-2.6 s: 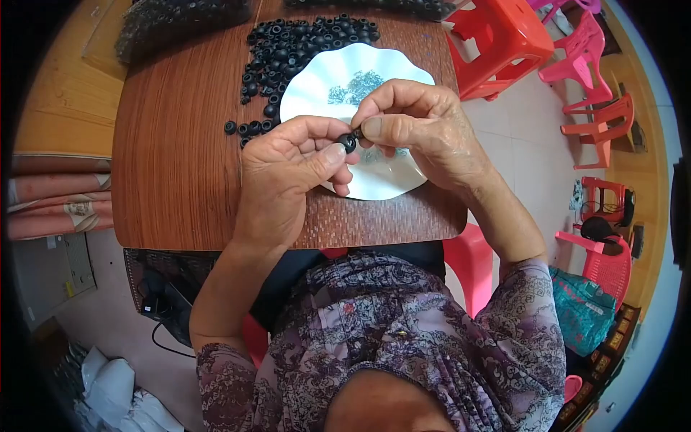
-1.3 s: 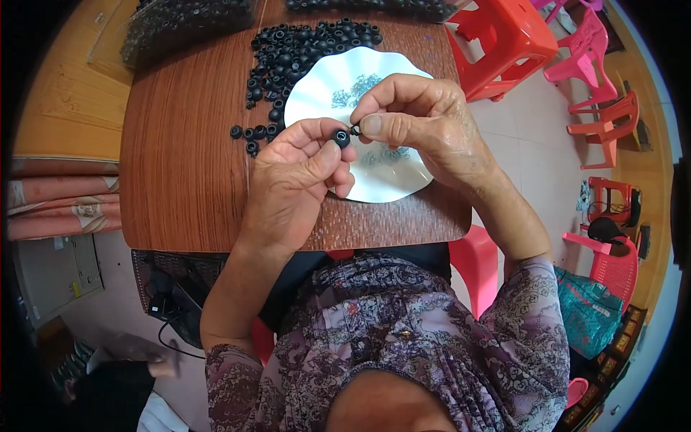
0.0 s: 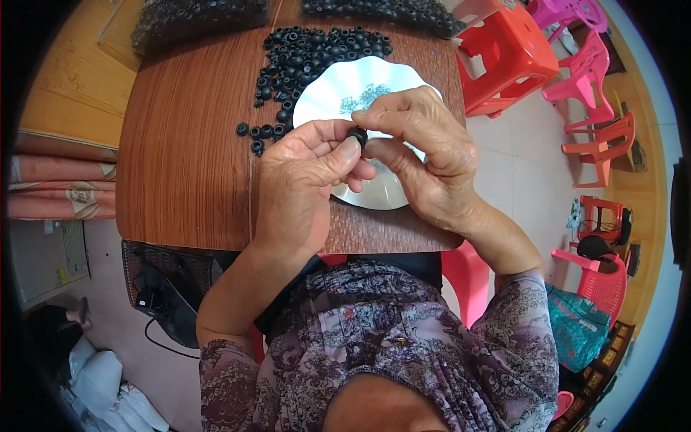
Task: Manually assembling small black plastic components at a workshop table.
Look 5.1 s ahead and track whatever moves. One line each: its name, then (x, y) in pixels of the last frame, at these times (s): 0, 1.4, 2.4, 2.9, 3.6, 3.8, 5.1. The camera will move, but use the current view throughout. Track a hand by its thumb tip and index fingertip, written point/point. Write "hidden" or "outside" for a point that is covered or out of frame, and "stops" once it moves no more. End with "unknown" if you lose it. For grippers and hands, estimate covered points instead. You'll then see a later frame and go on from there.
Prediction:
black plastic round shell: (355, 138) (355, 121) hidden hidden hidden hidden hidden
black plastic round shell: (242, 129) (242, 129) (242, 129) (229, 127) (353, 161) (367, 151) (292, 107)
left hand: (352, 140)/(358, 129) (347, 118)/(360, 120) (213, 67)/(216, 55) (239, 131)/(242, 113) (342, 167)/(348, 115) (346, 158)/(345, 120) (276, 107)/(304, 86)
right hand: (375, 143)/(365, 122) (359, 138)/(362, 112) (383, 132)/(374, 121) (367, 153)/(358, 139) (350, 169)/(356, 148) (367, 155)/(372, 139) (360, 151)/(352, 145)

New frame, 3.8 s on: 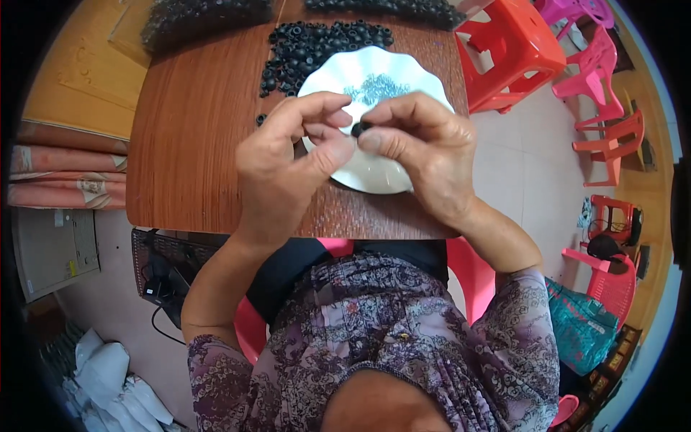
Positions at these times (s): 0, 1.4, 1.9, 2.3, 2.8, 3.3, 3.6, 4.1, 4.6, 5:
black plastic round shell: (360, 130) (281, 88) (335, 105) (331, 109) (248, 72) (183, 113) (200, 114) (289, 114) (337, 119) (342, 122)
small black plastic insert: hidden hidden hidden hidden hidden (270, 92) (271, 91) (323, 105) (357, 118) (361, 119)
left hand: (344, 140)/(342, 104) (275, 92)/(302, 72) (337, 117)/(346, 95) (342, 108)/(354, 92) (264, 73)/(281, 63) (198, 109)/(209, 104) (217, 113)/(228, 106) (300, 117)/(310, 105) (348, 124)/(349, 110) (353, 128)/(353, 114)
right hand: (363, 137)/(369, 122) (361, 138)/(353, 132) (363, 114)/(363, 92) (368, 124)/(353, 100) (347, 95)/(338, 75) (283, 89)/(271, 85) (282, 89)/(272, 84) (331, 112)/(329, 92) (365, 128)/(360, 108) (367, 130)/(361, 109)

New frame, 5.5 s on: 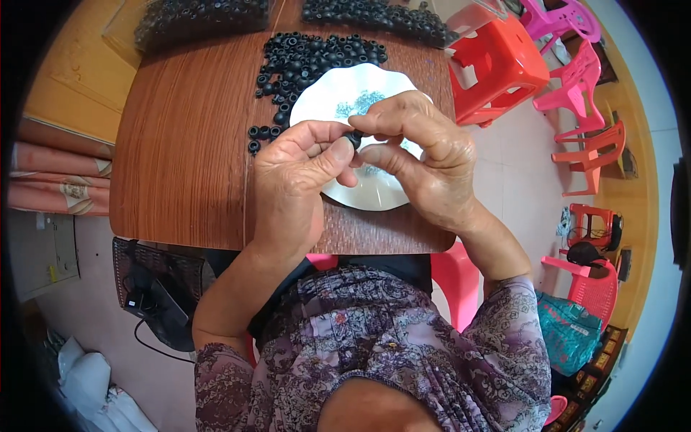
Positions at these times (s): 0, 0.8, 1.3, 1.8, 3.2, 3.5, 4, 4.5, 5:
black plastic round shell: (351, 140) (354, 139) (334, 114) hidden hidden hidden hidden hidden hidden
small black plastic insert: (357, 135) (357, 137) (336, 112) hidden hidden hidden hidden hidden hidden
black plastic round shell: hidden hidden hidden hidden (284, 152) (309, 130) (357, 92) (346, 94) (318, 89)
small black plastic insert: hidden hidden hidden hidden hidden hidden hidden (374, 104) (338, 120)
left hand: (347, 143)/(352, 132) (342, 134)/(348, 136) (322, 108)/(326, 101) outside (279, 162)/(286, 150) (306, 136)/(312, 118) (357, 109)/(381, 90) (340, 105)/(349, 85) (304, 85)/(324, 88)
right hand: (364, 154)/(359, 125) (360, 149)/(358, 118) (349, 141)/(341, 86) (339, 112)/(326, 94) (319, 153)/(311, 140) (329, 132)/(327, 120) (373, 107)/(370, 89) (380, 113)/(380, 98) (333, 129)/(327, 113)

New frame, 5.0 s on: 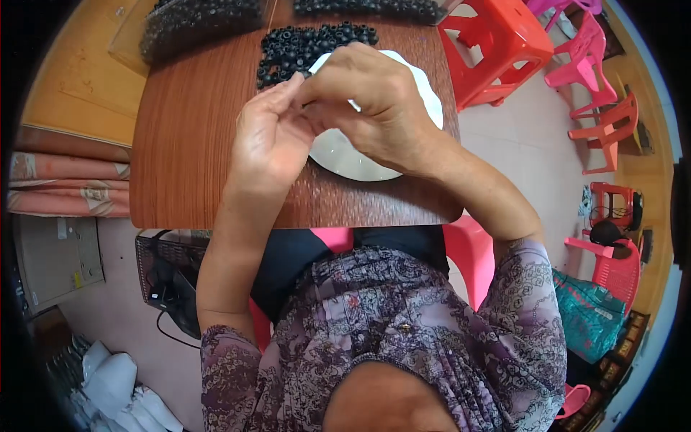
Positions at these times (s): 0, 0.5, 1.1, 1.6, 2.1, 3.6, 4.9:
black plastic round shell: (304, 76) (301, 92) (269, 99) (268, 100) (274, 102) hidden (335, 93)
small black plastic insert: (325, 101) (301, 118) (268, 127) (265, 129) (270, 132) hidden hidden
left hand: (291, 74)/(309, 73) (283, 87)/(300, 89) (254, 101)/(268, 100) (253, 102)/(268, 100) (263, 105)/(277, 103) (332, 99)/(342, 98) (325, 97)/(338, 89)
right hand: (318, 108)/(309, 94) (362, 120)/(349, 109) (379, 117)/(370, 109) (366, 114)/(357, 106) (357, 111)/(345, 103) (350, 130)/(338, 95) (369, 118)/(368, 108)

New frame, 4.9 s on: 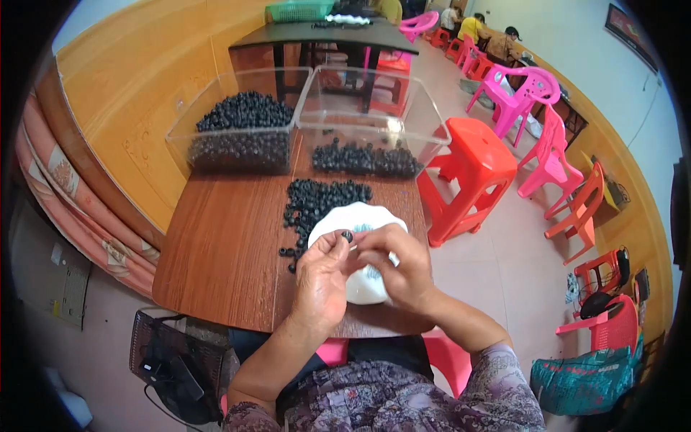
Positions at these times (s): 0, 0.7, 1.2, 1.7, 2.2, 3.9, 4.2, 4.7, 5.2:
black plastic round shell: (347, 235) (357, 253) (356, 250) (354, 251) (351, 252) (352, 253) (353, 251) (356, 251) (359, 253)
left hand: (341, 238)/(349, 232) (352, 257)/(356, 247) (350, 252)/(354, 245) (350, 254)/(353, 246) (348, 255)/(351, 246) (353, 258)/(351, 246) (354, 257)/(351, 244) (356, 258)/(354, 245) (356, 260)/(356, 250)

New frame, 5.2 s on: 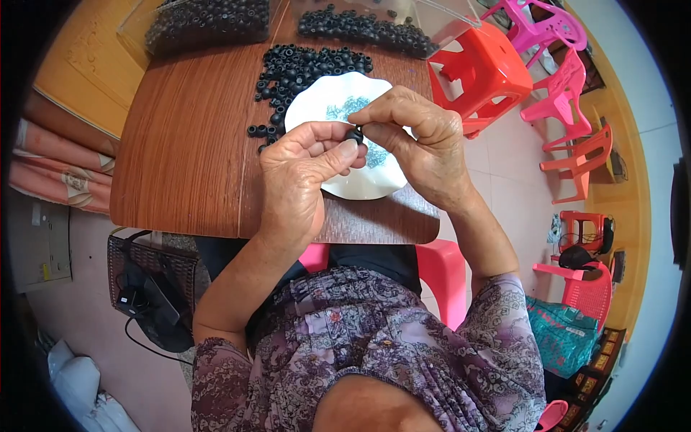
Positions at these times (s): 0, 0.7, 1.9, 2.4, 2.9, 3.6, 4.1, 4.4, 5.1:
black plastic round shell: (354, 136) (354, 127) hidden hidden hidden hidden (353, 115) hidden hidden
left hand: (351, 144)/(350, 132) (348, 132)/(350, 123) (344, 134)/(342, 126) (341, 134)/(340, 125) (348, 140)/(348, 133) (363, 142)/(360, 140) (348, 130)/(355, 111) (346, 126)/(351, 123) outside
right hand: (370, 131)/(359, 119) (366, 139)/(360, 113) (346, 148)/(350, 121) (349, 145)/(352, 116) (359, 149)/(354, 123) (368, 157)/(366, 139) (361, 128)/(366, 106) (364, 138)/(357, 117) (369, 123)/(364, 96)

